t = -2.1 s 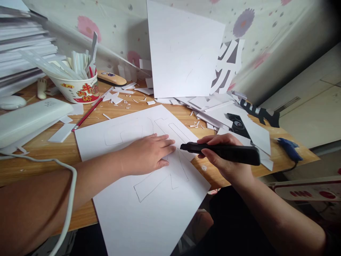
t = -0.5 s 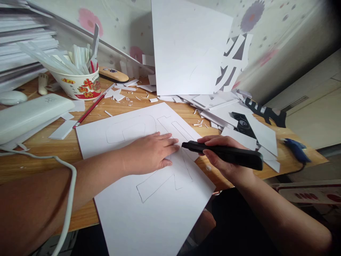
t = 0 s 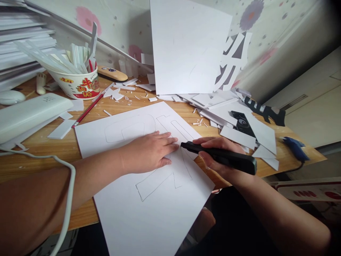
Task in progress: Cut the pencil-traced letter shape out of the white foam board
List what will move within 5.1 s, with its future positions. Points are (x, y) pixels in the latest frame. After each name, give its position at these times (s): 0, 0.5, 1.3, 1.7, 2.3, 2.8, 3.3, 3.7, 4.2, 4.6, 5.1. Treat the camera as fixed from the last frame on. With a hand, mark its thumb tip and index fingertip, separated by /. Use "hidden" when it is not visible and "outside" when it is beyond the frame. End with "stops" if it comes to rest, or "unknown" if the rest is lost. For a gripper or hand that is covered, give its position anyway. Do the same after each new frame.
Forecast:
white foam board with pencil-traced character: (147, 170) (147, 170) (145, 169) (146, 169) (143, 171) (146, 169) (147, 168) (146, 165) (145, 159) (149, 166) (151, 166)
black utility knife: (222, 156) (221, 160) (233, 171) (239, 176) (242, 182) (274, 178) (260, 172) (245, 201) (224, 137) (208, 131) (205, 128)
left hand: (169, 161)/(178, 147) (170, 162)/(177, 147) (170, 162)/(176, 146) (170, 162)/(176, 146) (169, 161)/(176, 146) (170, 161)/(176, 146) (151, 132)/(149, 121) (139, 118)/(133, 108) (130, 114)/(123, 109) (164, 163)/(172, 143) (166, 164)/(172, 143)
right hand: (200, 154)/(203, 150) (202, 159)/(204, 155) (212, 170)/(214, 163) (216, 175)/(219, 168) (223, 180)/(225, 174) (244, 171)/(252, 167) (240, 162)/(242, 158) (247, 188)/(248, 192) (220, 127)/(221, 131) (193, 131)/(194, 125) (191, 130)/(191, 124)

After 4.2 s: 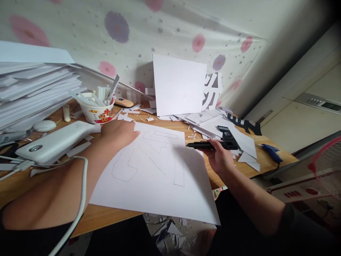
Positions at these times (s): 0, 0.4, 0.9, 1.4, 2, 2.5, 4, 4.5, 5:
white foam board with pencil-traced character: (153, 169) (158, 174) stops
black utility knife: (213, 146) (201, 142) (199, 140) (198, 141) (199, 146) (200, 146) (207, 149) (209, 149) (212, 149)
left hand: (142, 133)/(135, 130) (170, 170)/(175, 154) (172, 172)/(175, 154) stops
right hand: (208, 139)/(210, 141) (190, 143)/(191, 139) (189, 142)/(188, 138) (188, 143)/(188, 138) (189, 148)/(188, 143) (190, 149)/(190, 144) (198, 153)/(197, 147) (201, 153)/(199, 148) (204, 154)/(202, 150)

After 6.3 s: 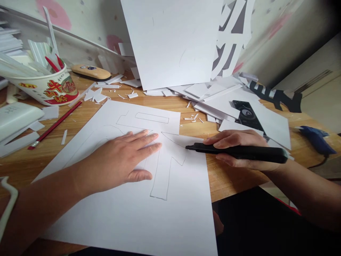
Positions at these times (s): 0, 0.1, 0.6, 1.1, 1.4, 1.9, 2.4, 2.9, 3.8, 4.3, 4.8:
white foam board with pencil-traced character: (131, 178) (130, 178) (130, 177) (131, 176) (132, 171) (130, 168) (109, 174) (117, 168) (128, 158) (135, 199) (121, 229)
black utility knife: (238, 151) (241, 152) (261, 162) (304, 158) (281, 141) (218, 141) (251, 143) (249, 135) (236, 144) (236, 153) (248, 146)
left hand: (152, 174)/(159, 147) (151, 175)/(159, 146) (151, 175)/(160, 146) (150, 163)/(154, 143) (122, 124)/(115, 115) (102, 109)/(95, 110) (32, 65)/(48, 87) (25, 63)/(27, 79) (53, 85)/(53, 105) (38, 174)/(21, 149) (135, 107)/(115, 124)
right hand: (218, 157)/(215, 153) (220, 157)/(217, 153) (236, 165)/(235, 160) (273, 158)/(278, 153) (252, 150)/(249, 145) (205, 145)/(202, 137) (226, 151)/(220, 136) (216, 147)/(217, 138) (218, 152)/(210, 140) (217, 160)/(220, 151) (225, 161)/(231, 157)

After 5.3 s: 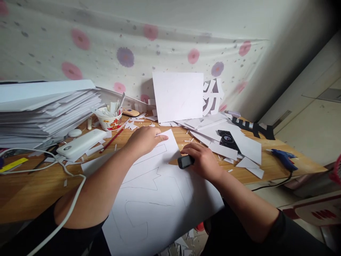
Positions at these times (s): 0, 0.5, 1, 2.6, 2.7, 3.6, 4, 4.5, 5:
white foam board with pencil-traced character: (153, 188) (152, 190) (151, 189) (158, 180) (155, 185) (157, 188) stops
black utility knife: (190, 160) (191, 166) (192, 169) (236, 140) (234, 142) (185, 139) (185, 140) (182, 139) (184, 143)
left hand: (167, 136)/(155, 142) (169, 139)/(155, 144) (167, 137)/(153, 142) (147, 134)/(143, 138) (145, 139)/(142, 139) (163, 155)/(169, 152) stops
right hand: (189, 157)/(181, 155) (186, 159)/(186, 164) (187, 160)/(186, 165) (226, 135)/(225, 136) (220, 139)/(226, 138) (174, 140)/(176, 138) (174, 141)/(176, 139) (170, 142)/(171, 141) (173, 144)/(171, 142)

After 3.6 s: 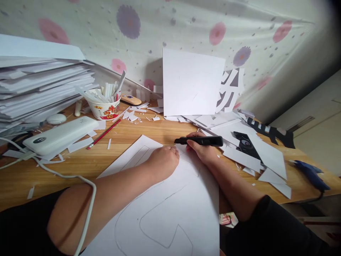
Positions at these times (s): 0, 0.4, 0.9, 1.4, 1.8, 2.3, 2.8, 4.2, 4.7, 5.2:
black utility knife: (200, 141) (200, 142) (197, 140) (199, 146) (200, 148) (201, 150) (203, 151) (211, 156) (213, 158) (218, 162)
right hand: (186, 141)/(188, 138) (186, 142)/(187, 139) (181, 142)/(181, 141) (184, 145)/(181, 143) (184, 147)/(182, 144) (185, 148)/(182, 145) (187, 149)/(184, 146) (193, 154)/(191, 150) (195, 155)/(192, 152) (198, 160)/(195, 155)

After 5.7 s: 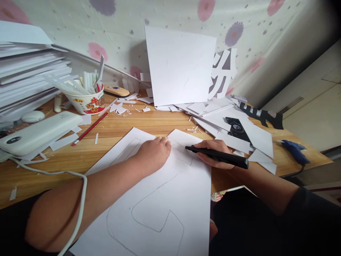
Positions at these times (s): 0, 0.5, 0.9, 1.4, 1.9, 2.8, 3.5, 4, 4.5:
white foam board with pencil-traced character: (149, 191) (146, 190) (145, 190) (150, 189) (159, 197) (169, 210) (185, 204) (180, 176) (199, 180)
black utility knife: (218, 156) (245, 173) (281, 191) (220, 152) (221, 137) (242, 123) (239, 98) (256, 84) (244, 96)
left hand: (160, 149)/(168, 143) (159, 148)/(167, 142) (160, 148)/(168, 142) (168, 137)/(167, 135) (182, 124)/(175, 132) (193, 118)/(184, 128) (215, 123)/(206, 129) (228, 109)/(216, 119) (257, 97)/(229, 115)
right hand: (199, 154)/(195, 149) (221, 169)/(217, 164) (243, 178)/(240, 175) (223, 153)/(212, 147) (212, 142)/(209, 143) (227, 132)/(229, 143) (222, 110)/(231, 123) (237, 98)/(244, 109) unknown

